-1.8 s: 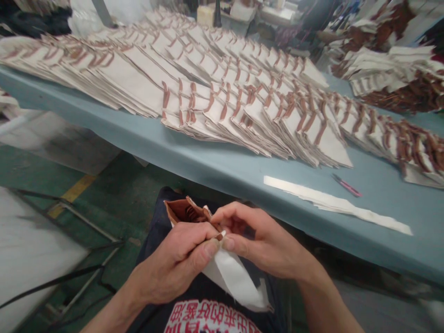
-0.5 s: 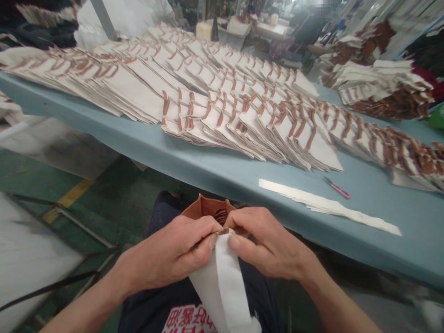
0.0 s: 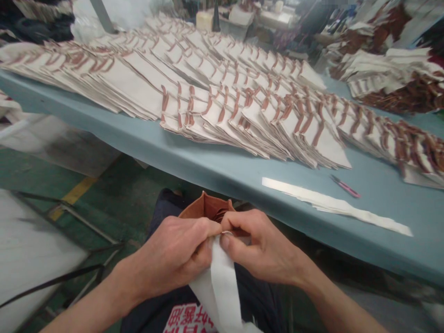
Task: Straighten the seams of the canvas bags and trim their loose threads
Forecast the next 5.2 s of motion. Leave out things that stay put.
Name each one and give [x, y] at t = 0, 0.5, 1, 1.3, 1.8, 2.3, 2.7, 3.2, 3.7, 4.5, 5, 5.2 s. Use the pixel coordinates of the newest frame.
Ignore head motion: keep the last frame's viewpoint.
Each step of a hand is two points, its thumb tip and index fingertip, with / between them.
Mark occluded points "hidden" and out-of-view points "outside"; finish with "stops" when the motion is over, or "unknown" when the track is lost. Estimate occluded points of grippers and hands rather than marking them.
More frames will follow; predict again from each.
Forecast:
white canvas bag with brown lining: [216, 264] [213, 257] [210, 272] [207, 283] [207, 278] [220, 273] [222, 274] [218, 274] [223, 251] [195, 267] [234, 276] [228, 275]
left hand: [205, 234]/[219, 242] [211, 239]/[225, 237] [204, 251]/[215, 244] [211, 267]/[195, 273] [201, 259]/[197, 261] [242, 244]/[202, 259] [229, 242]/[196, 254] [225, 246]/[198, 255] unknown
right hand: [226, 239]/[234, 249] [216, 228]/[226, 244] [216, 252]/[235, 259] [204, 274]/[226, 276] [213, 258]/[229, 263] [227, 248]/[243, 265] [226, 257]/[246, 271] [235, 258]/[234, 281] outside [229, 255]/[235, 245] [240, 255]/[253, 253] [236, 248]/[252, 250]

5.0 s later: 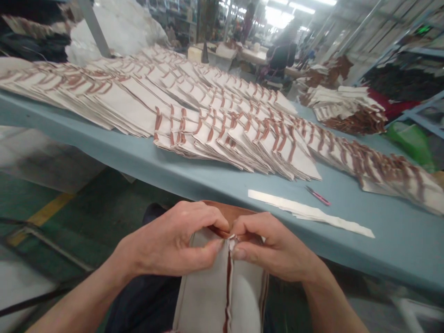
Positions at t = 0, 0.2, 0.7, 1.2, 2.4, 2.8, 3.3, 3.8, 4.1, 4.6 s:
white canvas bag with brown lining: [222, 277] [217, 279] [207, 280] [195, 281] [206, 263] [206, 270] [207, 271] [208, 270] [218, 278] [220, 269]
left hand: [213, 239]/[221, 244] [215, 237]/[220, 244] [217, 234]/[216, 249] [208, 241]/[205, 254] [211, 237]/[212, 250] [217, 239]/[211, 259] [218, 240]/[207, 256] [216, 240]/[212, 260] [214, 237]/[209, 257] [214, 238]/[214, 253]
right hand: [226, 255]/[239, 258] [223, 251]/[238, 256] [220, 242]/[231, 241] [211, 251]/[220, 240] [224, 236]/[223, 244] [234, 244]/[234, 252] [228, 242]/[232, 248] [228, 239]/[221, 237] [227, 238]/[234, 251] [230, 235]/[231, 247]

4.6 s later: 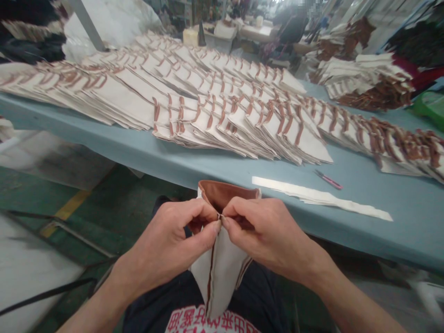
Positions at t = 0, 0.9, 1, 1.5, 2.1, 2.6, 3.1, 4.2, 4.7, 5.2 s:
white canvas bag with brown lining: [221, 252] [208, 254] [206, 253] [199, 257] [190, 263] [189, 260] [191, 248] [194, 248] [199, 251] [202, 257]
left hand: [213, 222]/[214, 236] [203, 217]/[200, 227] [200, 213]/[203, 214] [212, 226]/[207, 229] [206, 228]/[198, 236] [201, 218]/[189, 234] [200, 203]/[182, 225] [199, 214]/[191, 236] [207, 227]/[205, 236] [205, 230]/[207, 240]
right hand: [230, 219]/[231, 231] [218, 220]/[218, 231] [220, 220]/[219, 232] [221, 221]/[222, 235] [216, 223]/[216, 235] [207, 219]/[212, 229] [206, 211]/[214, 218] [205, 225]/[204, 227] [210, 230]/[204, 227] [214, 229]/[208, 232]

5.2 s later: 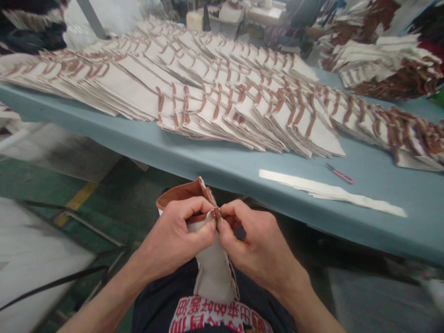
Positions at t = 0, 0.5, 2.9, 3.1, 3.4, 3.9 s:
white canvas bag with brown lining: [210, 248] [212, 251] [209, 233] [205, 233] [197, 233] [195, 234]
pink thread snips: [341, 175] [341, 175] hidden [324, 181] [222, 225] [213, 224]
left hand: [213, 221]/[215, 231] [218, 222]/[212, 228] [218, 201]/[206, 221] [213, 202]/[201, 221] [205, 203]/[193, 224] [203, 206]/[193, 225]

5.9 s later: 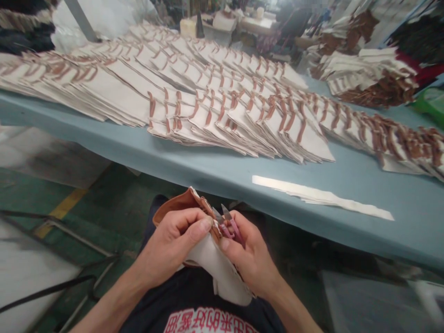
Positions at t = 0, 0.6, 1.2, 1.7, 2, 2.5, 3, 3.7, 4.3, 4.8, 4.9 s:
white canvas bag with brown lining: [210, 252] [207, 254] [211, 245] [215, 238] [217, 234] [202, 251] [205, 253] [212, 249] [204, 249] [210, 255] [211, 256]
pink thread snips: [230, 225] [231, 233] [276, 178] [322, 166] [325, 166] [319, 171] stops
left hand: [218, 222]/[209, 245] [225, 245]/[213, 250] unknown
right hand: [215, 238]/[220, 239] [221, 236]/[222, 245] [275, 184]/[260, 186] [313, 171]/[311, 166] [319, 169]/[315, 167] [207, 223]/[202, 224] [212, 204]/[208, 218] [223, 200]/[220, 208] [218, 229]/[223, 236] [215, 240]/[223, 240] [217, 237]/[224, 238]

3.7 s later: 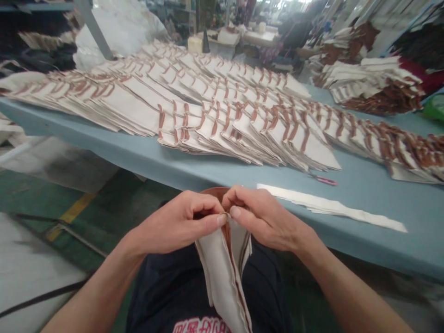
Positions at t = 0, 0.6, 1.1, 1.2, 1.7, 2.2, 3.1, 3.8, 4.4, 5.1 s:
white canvas bag with brown lining: [222, 257] [214, 257] [220, 263] [221, 264] [216, 270] [213, 280] [208, 283] [230, 263] [234, 277] [232, 283]
left hand: [227, 217]/[218, 234] [207, 234]/[215, 243] unknown
right hand: [232, 210]/[228, 217] [227, 237]/[232, 245] [225, 249]/[232, 248] [227, 245]/[233, 246] [233, 252]/[232, 259] [213, 267]/[230, 268] [205, 257]/[223, 263] [232, 251]/[252, 257] [239, 239]/[253, 252] [230, 238]/[252, 252]

